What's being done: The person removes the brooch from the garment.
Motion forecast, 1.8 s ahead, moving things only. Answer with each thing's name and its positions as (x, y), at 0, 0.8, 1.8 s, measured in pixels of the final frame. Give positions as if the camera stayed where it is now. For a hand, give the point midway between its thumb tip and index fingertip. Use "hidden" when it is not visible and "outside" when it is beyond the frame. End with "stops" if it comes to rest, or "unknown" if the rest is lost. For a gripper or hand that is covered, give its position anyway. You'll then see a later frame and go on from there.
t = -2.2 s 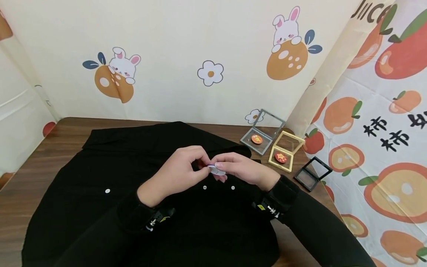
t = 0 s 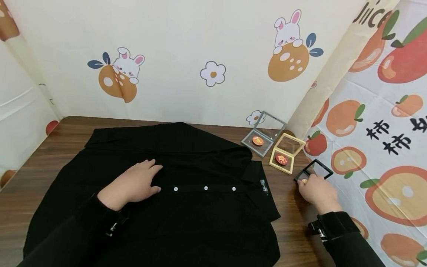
right hand: (309, 184) (307, 176) unknown

